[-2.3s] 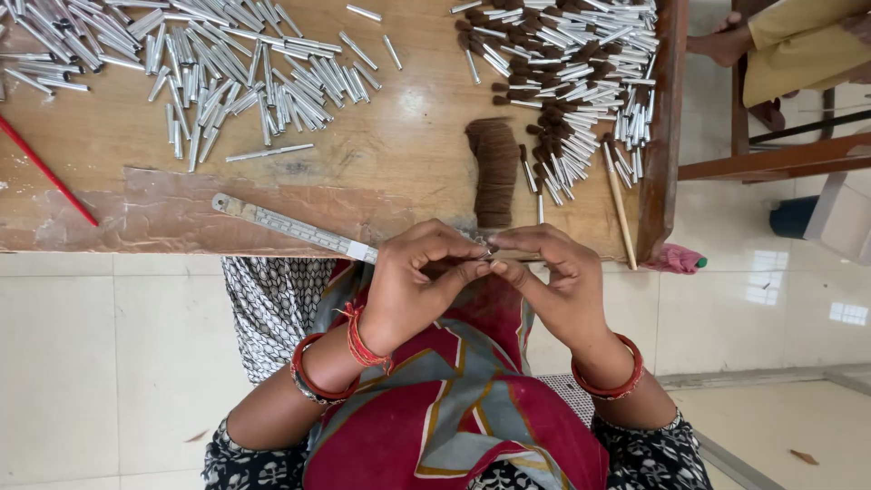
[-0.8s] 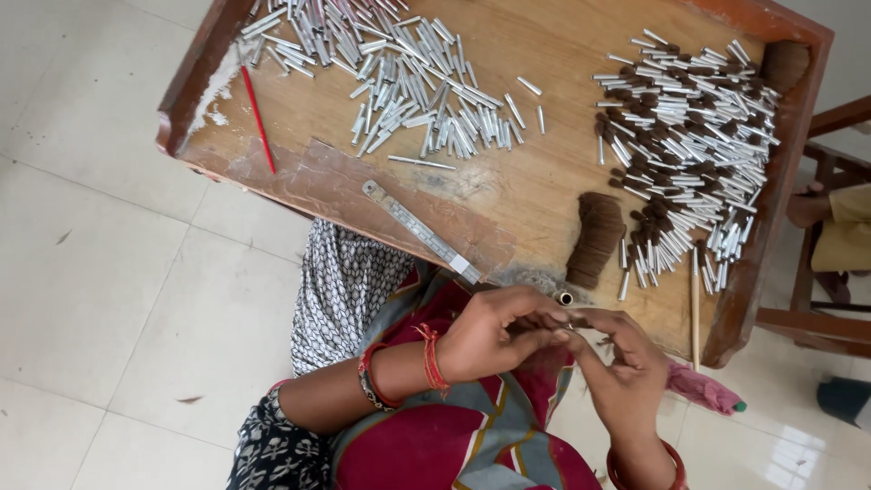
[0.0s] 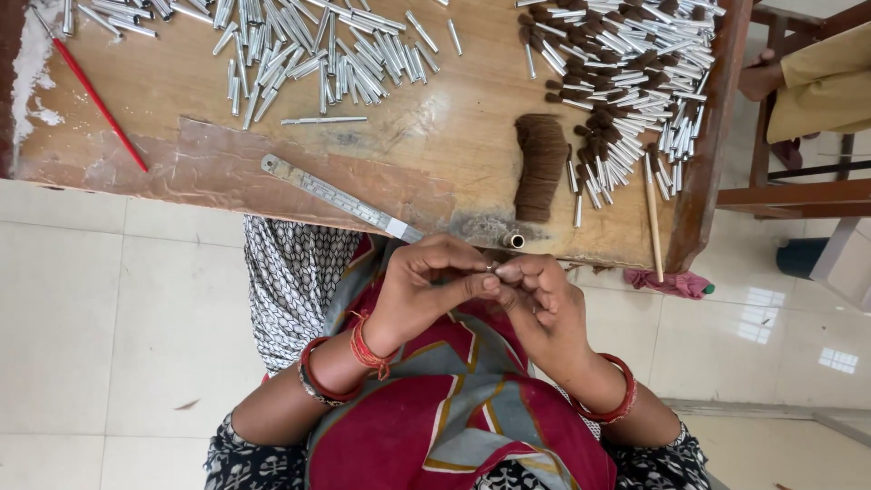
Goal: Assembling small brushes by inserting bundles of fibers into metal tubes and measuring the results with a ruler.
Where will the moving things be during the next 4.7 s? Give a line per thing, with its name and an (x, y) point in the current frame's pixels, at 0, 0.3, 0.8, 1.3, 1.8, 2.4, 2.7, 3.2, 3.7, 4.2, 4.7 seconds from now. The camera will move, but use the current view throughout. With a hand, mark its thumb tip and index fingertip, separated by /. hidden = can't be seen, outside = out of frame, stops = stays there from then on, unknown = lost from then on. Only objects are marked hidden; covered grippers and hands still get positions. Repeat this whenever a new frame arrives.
silver tube with brown bristles: (491, 268) (498, 265) (500, 281) (504, 286) (487, 281) (439, 266) (432, 258) (429, 257) (546, 207) hidden hidden
left hand: (487, 287)/(484, 270) (482, 281)/(487, 265) (499, 301)/(493, 289) (500, 306)/(499, 292) (485, 301)/(482, 288) (401, 248)/(402, 231) (397, 239)/(394, 215) (401, 241)/(398, 218) (413, 244)/(408, 223) (536, 215)/(567, 146) (527, 226)/(573, 133)
right hand: (497, 288)/(504, 270) (517, 278)/(515, 266) (507, 283)/(508, 277) (513, 286)/(516, 285) (498, 285)/(498, 271) (452, 279)/(449, 263) (447, 272)/(442, 257) (443, 274)/(438, 260) (551, 227)/(557, 207) (571, 257)/(539, 226) (542, 257)/(539, 241)

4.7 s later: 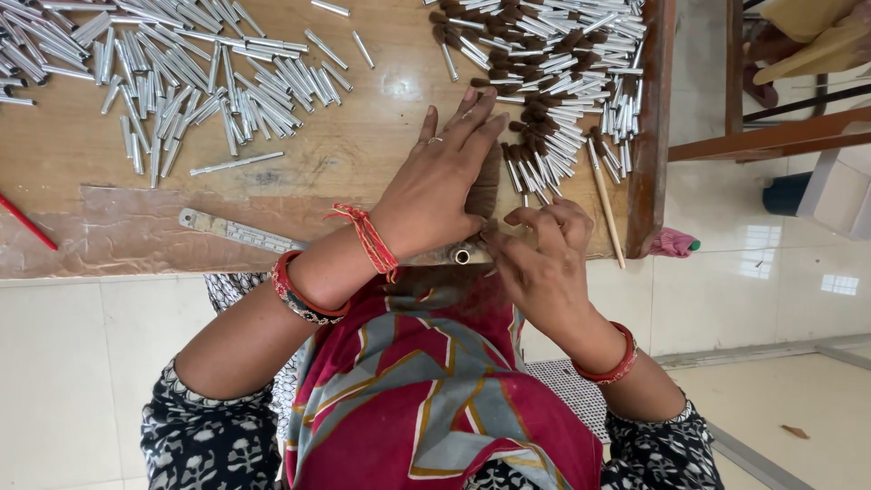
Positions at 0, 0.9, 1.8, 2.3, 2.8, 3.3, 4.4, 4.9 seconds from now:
small tuft of brown fibers: hidden (482, 246) (469, 279) (475, 277) (476, 249) (471, 251) (466, 241) (466, 245)
left hand: (476, 220)/(501, 117) (477, 216)/(475, 129) (456, 285)/(462, 284) (459, 284)/(460, 287) (459, 258)/(470, 235) (456, 263)/(457, 213) (466, 265)/(450, 233) (462, 258)/(452, 238)
right hand: (497, 249)/(489, 234) (498, 260)/(488, 243) (478, 292)/(475, 282) (496, 287)/(490, 279) (489, 255)/(491, 243) (479, 277)/(486, 240) (480, 255)/(471, 228) (478, 256)/(468, 233)

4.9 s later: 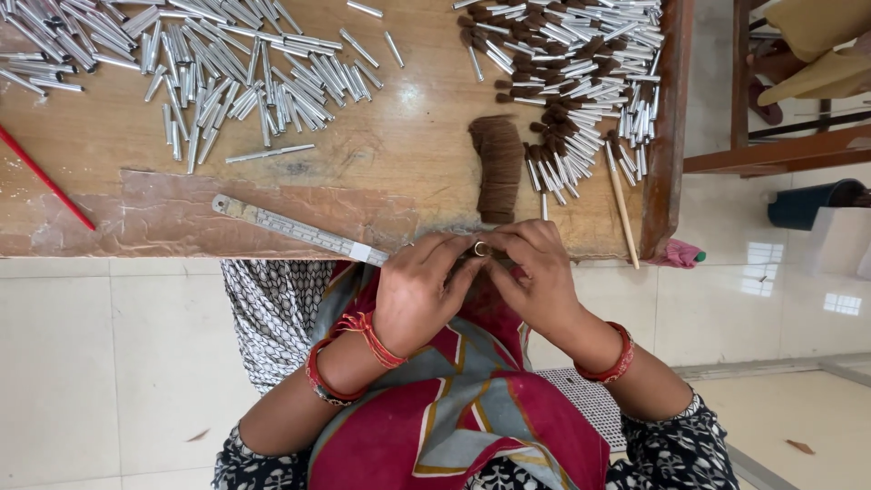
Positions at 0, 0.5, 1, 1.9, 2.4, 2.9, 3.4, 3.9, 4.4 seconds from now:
silver metal tube: (393, 49) (393, 49) (393, 49) (393, 49) (393, 49) (393, 49) (430, 158) (468, 274) (473, 283)
small tuft of brown fibers: (480, 249) (481, 246) (495, 248) (470, 281) (470, 283) (488, 276) (494, 274) (482, 273) (484, 286)
left hand: (477, 261)/(468, 242) (469, 262)/(466, 242) (474, 278)/(459, 248) (456, 281)/(460, 283) (468, 293)/(472, 293) (402, 140)/(404, 145) (406, 64)/(421, 37) (452, 262)/(456, 256) (457, 270)/(462, 266)
right hand: (492, 261)/(483, 237) (482, 261)/(480, 233) (505, 252)/(501, 240) (514, 281)/(507, 274) (485, 304)/(477, 280) (508, 281)/(501, 271) (518, 277)/(513, 265) (498, 282)/(500, 272) (491, 283)/(495, 272)

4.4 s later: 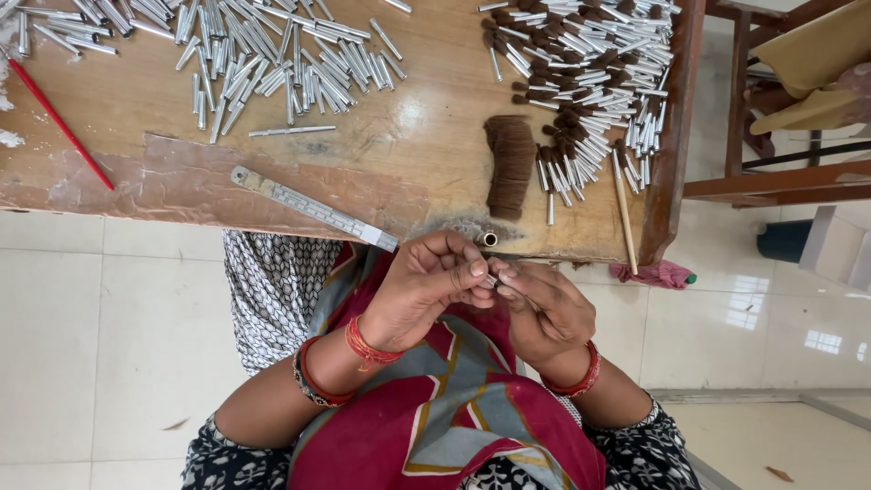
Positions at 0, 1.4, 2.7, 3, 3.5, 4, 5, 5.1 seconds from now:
silver metal tube: (487, 279) (480, 281) (488, 273) (487, 268) (485, 253) (466, 219) (478, 215) (492, 230)
wooden stick tool: (625, 214) (625, 214) (625, 214) (625, 214) (625, 214) (583, 244) (597, 231) (621, 211)
left hand: (472, 266)/(476, 263) (468, 266)/(469, 261) (467, 268)/(467, 261) (470, 266)/(469, 260) (480, 261)/(482, 247) (458, 220)/(461, 210) (472, 234)/(476, 215) (482, 249)/(484, 232)
right hand: (504, 281)/(509, 270) (496, 295)/(492, 272) (494, 304)/(521, 270) (487, 300)/(514, 262) (542, 251)/(558, 230) (582, 246)/(581, 225) (597, 243)/(596, 213) (622, 224)/(629, 197)

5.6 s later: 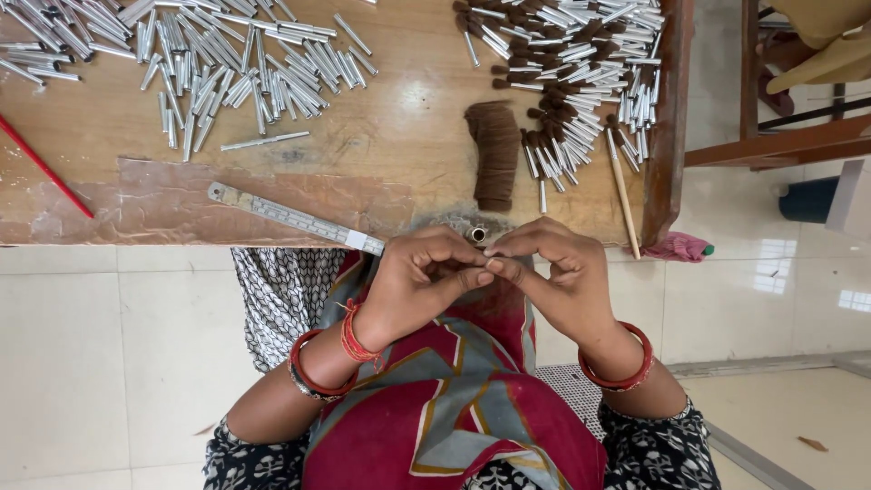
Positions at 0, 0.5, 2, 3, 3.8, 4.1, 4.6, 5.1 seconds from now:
silver metal tube: (487, 259) (490, 258) (390, 261) hidden hidden hidden hidden hidden
small tuft of brown fibers: hidden hidden hidden hidden hidden (491, 235) (485, 255) (487, 254)
left hand: (485, 278)/(487, 265) (486, 281)/(484, 269) (338, 273)/(345, 241) (484, 187)/(502, 118) (491, 214)/(515, 119) (496, 200)/(502, 111) (428, 236)/(426, 209) (471, 261)/(468, 235)
right hand: (497, 268)/(500, 260) (499, 261)/(502, 256) (410, 276)/(394, 260) (552, 226)/(529, 203) (502, 251)/(498, 229) (505, 254)/(500, 229) (499, 260)/(496, 250) (507, 256)/(505, 247)

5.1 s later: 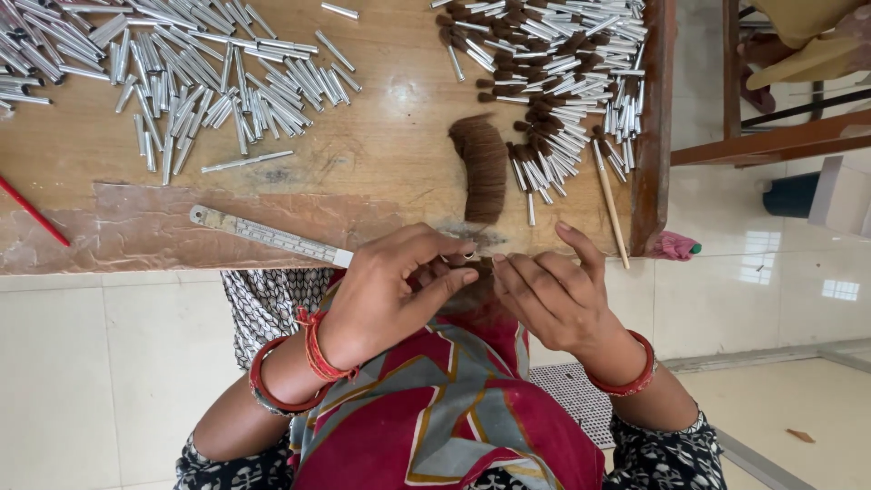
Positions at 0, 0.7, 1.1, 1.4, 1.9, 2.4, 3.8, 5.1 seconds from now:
small tuft of brown fibers: (482, 265) (489, 231) (495, 235) (489, 253) (483, 248) (475, 277) (494, 249) (479, 259)
left hand: (466, 275)/(462, 249) (488, 216)/(481, 197) (482, 218)/(484, 202) (482, 213)/(486, 192) (457, 228)/(448, 214) (464, 294)/(460, 268) (468, 260)/(468, 234) (466, 276)/(464, 226)
right hand: (502, 267)/(499, 259) (497, 245)/(492, 228) (502, 248)/(497, 237) (506, 272)/(496, 260) (506, 267)/(490, 243) (494, 285)/(490, 275) (509, 254)/(508, 246) (488, 285)/(487, 247)

